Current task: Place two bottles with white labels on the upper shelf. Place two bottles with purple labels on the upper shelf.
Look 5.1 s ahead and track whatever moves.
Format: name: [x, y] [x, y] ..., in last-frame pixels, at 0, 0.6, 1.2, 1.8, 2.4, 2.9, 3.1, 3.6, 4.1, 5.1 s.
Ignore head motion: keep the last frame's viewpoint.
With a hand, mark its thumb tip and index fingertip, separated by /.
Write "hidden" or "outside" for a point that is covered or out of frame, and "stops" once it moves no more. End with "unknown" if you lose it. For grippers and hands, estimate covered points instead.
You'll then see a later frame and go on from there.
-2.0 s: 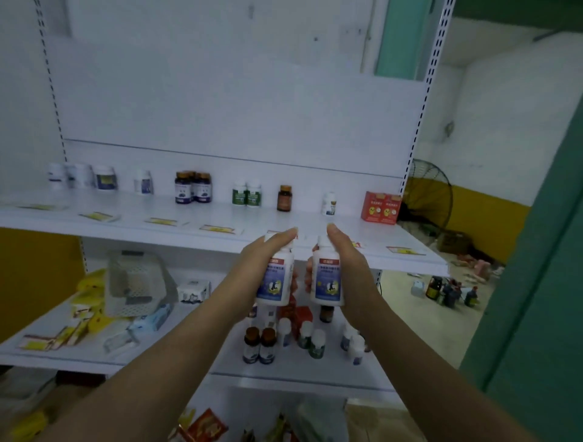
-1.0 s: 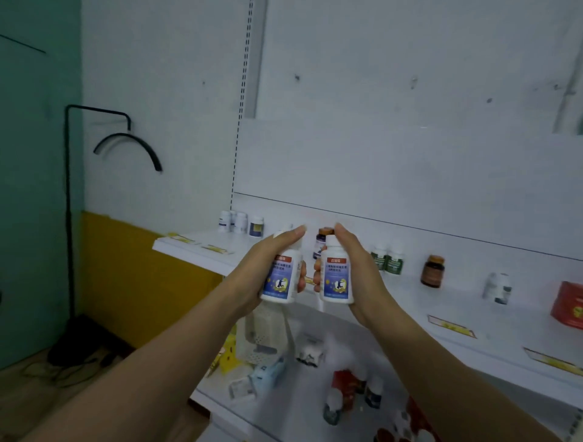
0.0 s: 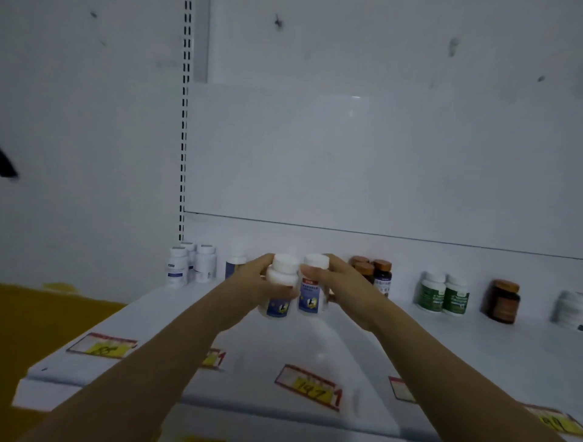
white bottle with blue label: [281, 287] [283, 278] [292, 277] [292, 278] [287, 278] stops
white bottle with blue label: [312, 285] [309, 281] [314, 275] [312, 273] [307, 272] stops
left hand: [296, 293]/[293, 266] [294, 282]/[281, 266] [296, 294]/[289, 274] [293, 296]/[289, 281] [279, 301]/[269, 291] [329, 353]/[327, 319] outside outside outside outside
right hand: [303, 267]/[304, 264] [300, 269]/[312, 264] [305, 277]/[319, 265] [300, 277]/[318, 263] [311, 289]/[322, 283] [345, 350]/[352, 324] outside/[457, 424] outside outside outside

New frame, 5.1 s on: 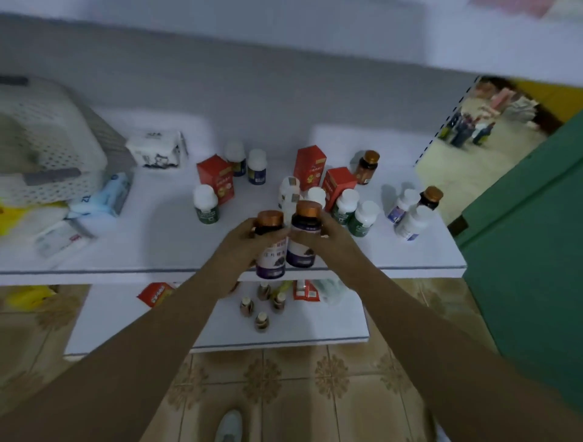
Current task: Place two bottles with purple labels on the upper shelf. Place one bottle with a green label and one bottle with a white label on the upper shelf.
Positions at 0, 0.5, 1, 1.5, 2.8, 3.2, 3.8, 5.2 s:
purple-label bottle with orange cap: [271, 245] [195, 116] hidden hidden outside outside outside outside
purple-label bottle with orange cap: [304, 235] [407, 87] hidden hidden outside outside outside hidden

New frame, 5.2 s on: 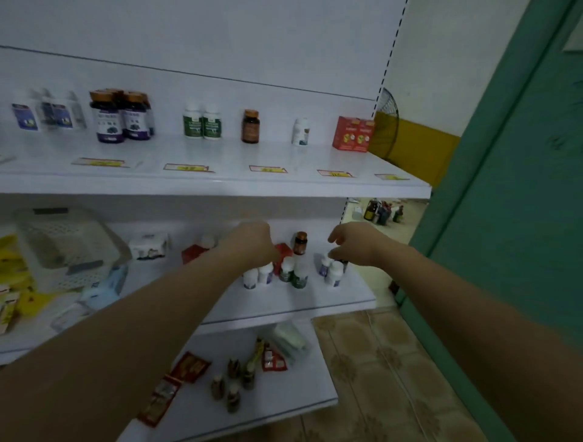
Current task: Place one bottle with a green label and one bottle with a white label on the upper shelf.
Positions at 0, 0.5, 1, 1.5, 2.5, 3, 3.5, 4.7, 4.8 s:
white bottle with green label: [300, 275] [300, 275] [300, 275] [305, 276] [319, 251] [316, 223] [298, 220] outside outside
white bottle with blue label: [334, 273] [334, 273] [334, 273] [337, 276] [373, 235] [400, 202] [370, 195] outside outside
left hand: [277, 250]/[269, 247] [285, 291]/[276, 275] [306, 293]/[291, 285] [311, 276]/[297, 268] [342, 211]/[331, 225] [353, 165]/[331, 182] [333, 161]/[309, 176] outside outside
right hand: [327, 251]/[328, 237] [336, 293]/[336, 280] [338, 293]/[344, 281] [330, 276]/[336, 268] [383, 176]/[336, 204] [416, 119]/[364, 179] [377, 116]/[338, 172] outside outside

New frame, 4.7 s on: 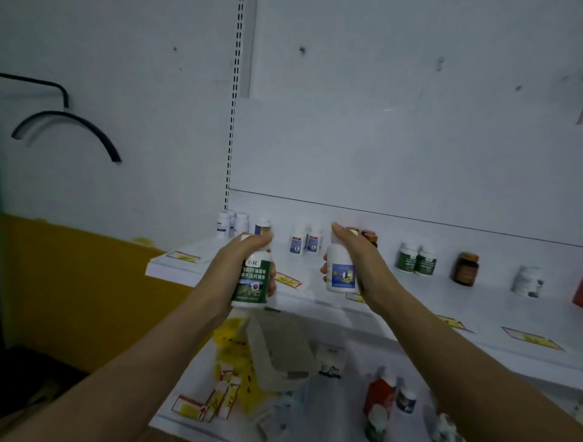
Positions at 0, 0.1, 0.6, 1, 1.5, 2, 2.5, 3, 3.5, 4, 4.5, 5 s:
white bottle with green label: [253, 273] [254, 265] [263, 232] [269, 225] [269, 225] [266, 230] [296, 240] [424, 276] [433, 265] [415, 263] [412, 261] [411, 261]
white bottle with blue label: [342, 265] [334, 255] [314, 241] stops
left hand: [274, 237]/[270, 246] [271, 234]/[269, 244] [278, 211]/[275, 220] [282, 209]/[280, 216] [281, 210]/[280, 217] [281, 213]/[278, 220] [315, 223]/[311, 231] [448, 257]/[443, 263] [458, 261]/[443, 256] [425, 260]/[414, 251] [421, 257]/[403, 250] [421, 281]/[401, 273]
right hand: [331, 228]/[326, 243] [323, 233]/[324, 237] [307, 226]/[316, 228] [311, 235]/[317, 231] [311, 235]/[317, 230] [310, 248]/[321, 252] [341, 264]/[351, 262] [485, 307]/[495, 305] [484, 294]/[486, 289] [471, 281]/[473, 282] [477, 284]/[476, 282] [492, 289]/[489, 281]

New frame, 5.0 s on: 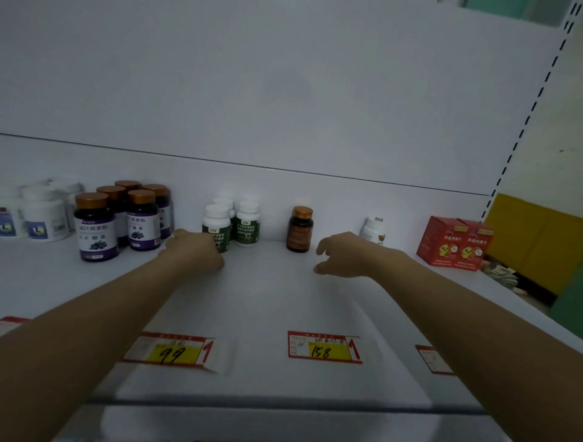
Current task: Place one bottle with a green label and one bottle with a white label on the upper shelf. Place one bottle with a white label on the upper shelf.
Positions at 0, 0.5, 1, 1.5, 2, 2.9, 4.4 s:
white bottle with black-and-white label: outside outside outside outside outside outside [436, 310]
left hand: [223, 261]/[203, 250] [286, 304]/[252, 292] outside outside outside/[262, 441] outside [524, 294]/[509, 306]
right hand: [312, 264]/[317, 249] [351, 306]/[356, 285] outside outside outside/[308, 435] outside outside

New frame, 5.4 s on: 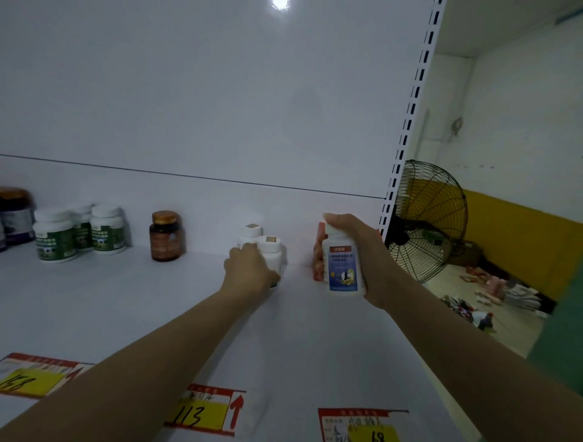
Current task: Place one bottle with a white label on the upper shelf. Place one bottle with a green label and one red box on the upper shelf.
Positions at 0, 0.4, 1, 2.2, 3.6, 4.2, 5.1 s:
white bottle with black-and-white label: [269, 259] [269, 249] [272, 242] hidden hidden hidden outside
white bottle with blue label: [342, 261] [337, 261] [332, 264] [116, 275] outside outside outside
left hand: [278, 280]/[258, 256] [277, 266]/[259, 254] [270, 255]/[260, 248] [50, 316]/outside outside outside outside
right hand: [319, 223]/[320, 245] [321, 224]/[318, 248] [311, 229]/[311, 252] [84, 236]/[103, 230] outside outside outside

